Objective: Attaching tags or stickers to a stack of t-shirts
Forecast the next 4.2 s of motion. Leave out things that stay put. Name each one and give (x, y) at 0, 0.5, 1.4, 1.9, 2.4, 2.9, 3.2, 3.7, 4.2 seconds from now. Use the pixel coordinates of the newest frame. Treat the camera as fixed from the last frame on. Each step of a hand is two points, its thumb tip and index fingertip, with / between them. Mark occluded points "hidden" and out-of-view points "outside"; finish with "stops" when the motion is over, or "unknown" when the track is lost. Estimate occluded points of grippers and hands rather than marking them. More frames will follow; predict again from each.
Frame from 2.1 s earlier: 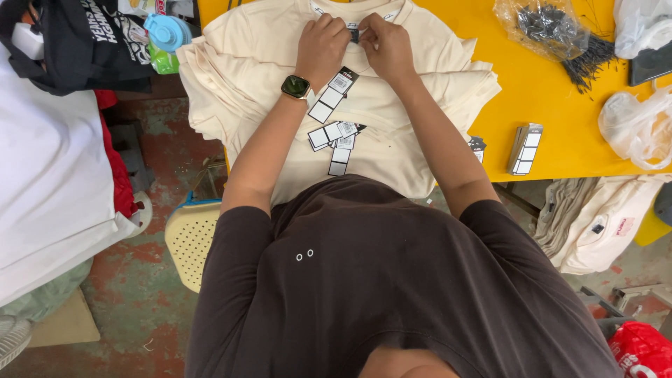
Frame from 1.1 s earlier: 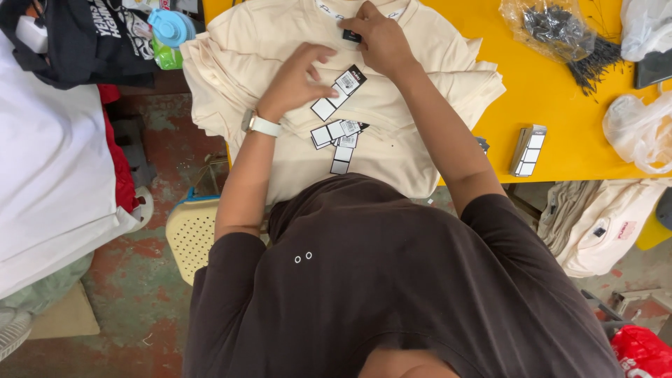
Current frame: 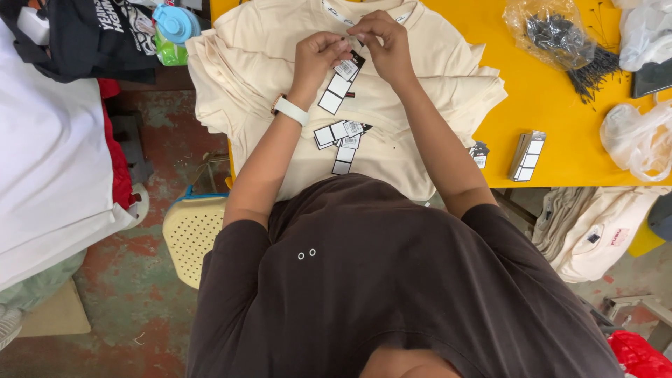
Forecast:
left hand: (346, 42)/(346, 43) (347, 52)/(356, 52) (352, 50)/(362, 58) unknown
right hand: (360, 33)/(349, 30) (362, 43)/(360, 36) (362, 47)/(361, 50) (358, 37)/(356, 30) (355, 30)/(349, 23) (356, 30)/(355, 29) (352, 31)/(350, 28) (354, 32)/(356, 34) (356, 35)/(357, 34)

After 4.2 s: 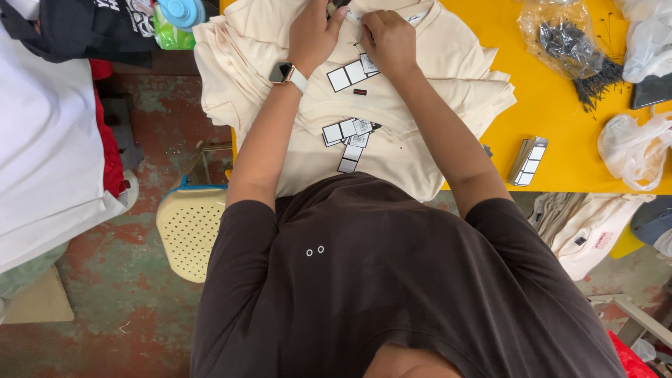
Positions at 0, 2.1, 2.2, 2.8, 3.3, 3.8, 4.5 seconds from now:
black and white hang tag set: hidden hidden hidden hidden (480, 171) (493, 176) (528, 180)
cream t-shirt: (353, 50) (393, 61) (396, 70) (383, 120) (347, 105) stops
right hand: (366, 27)/(367, 26) (441, 32)/(447, 28) (441, 56)/(445, 51) (502, 158)/(509, 154) (483, 181)/(483, 186) (533, 158)/(543, 162) (591, 129)/(597, 125)

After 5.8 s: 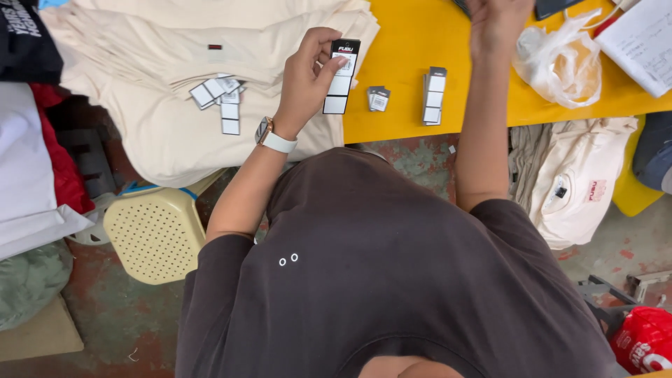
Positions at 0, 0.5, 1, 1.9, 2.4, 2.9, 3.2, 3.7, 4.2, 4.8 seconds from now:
black and white hang tag set: (340, 77) (187, 79) (116, 75) (150, 34) (148, 25) (148, 25) (148, 25) (148, 25) (186, 34) (151, 23)
left hand: (343, 58)/(339, 38) (256, 59)/(244, 36) (206, 61)/(207, 53) (213, 28)/(203, 13) (200, 8)/(206, 5) outside/(204, 6) (204, 3)/(204, 7) (199, 21)/(211, 12) (248, 48)/(261, 38) outside/(168, 1)

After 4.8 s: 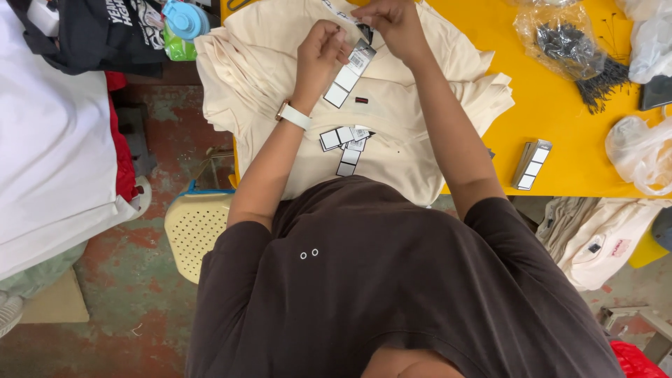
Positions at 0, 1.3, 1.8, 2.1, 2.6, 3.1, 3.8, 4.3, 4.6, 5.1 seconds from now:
black and white hang tag set: (350, 75) (344, 85) (337, 29) (352, 104) stops
small thread snips: (237, 3) hidden hidden hidden (359, 10) (355, 13) (351, 15) (353, 20) (354, 23) hidden
left hand: (342, 33)/(343, 39) (354, 47)/(357, 58) unknown
right hand: (363, 15)/(354, 10) (369, 43)/(345, 31) (381, 34)/(377, 11) (388, 52)/(362, 31) (368, 36)/(370, 18) (369, 22)/(372, 23) (367, 11)/(365, 21) (378, 9)/(374, 7) (382, 16)/(375, 16) (424, 1)/(419, 11)

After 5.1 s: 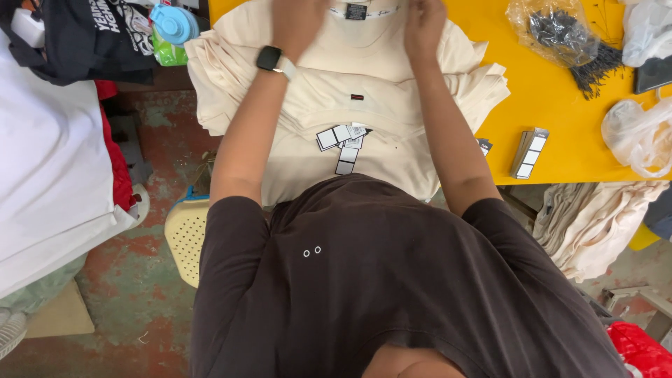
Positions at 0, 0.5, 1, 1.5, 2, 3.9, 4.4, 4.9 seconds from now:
black and white hang tag set: hidden hidden hidden (480, 146) (481, 161) (511, 157) (504, 165) (496, 176)
cream t-shirt: (357, 47) (363, 53) (386, 107) (382, 114) stops
right hand: outside/(408, 7) (423, 44)/(422, 38) (479, 134)/(474, 127) (488, 138)/(493, 142) (552, 140)/(562, 135) (578, 76)/(579, 80) unknown

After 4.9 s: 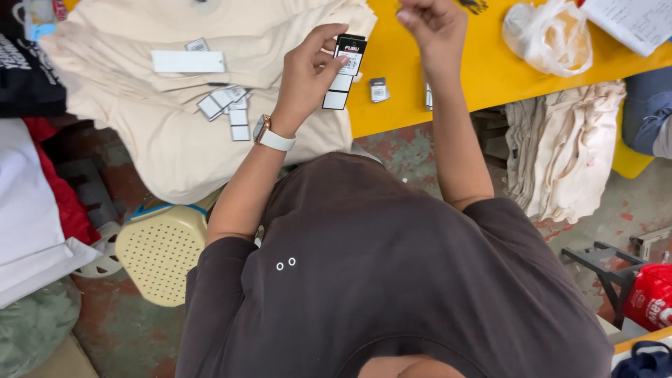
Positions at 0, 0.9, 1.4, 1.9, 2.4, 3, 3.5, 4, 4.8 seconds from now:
black and white hang tag set: (343, 71) (234, 72) (183, 51) (201, 23) (200, 51) (206, 58) stops
left hand: (345, 59)/(344, 28) (239, 74)/(241, 53) (204, 56)/(214, 66) (190, 31)/(202, 42) (198, 31)/(187, 18) (188, 10)/(192, 9) (193, 7)/(196, 7) stops
right hand: (404, 12)/(408, 8) (247, 62)/(248, 71) (237, 60)/(233, 57) (208, 14)/(212, 20) outside (224, 5)/outside (217, 3)/outside (222, 4)/outside (227, 5)/outside

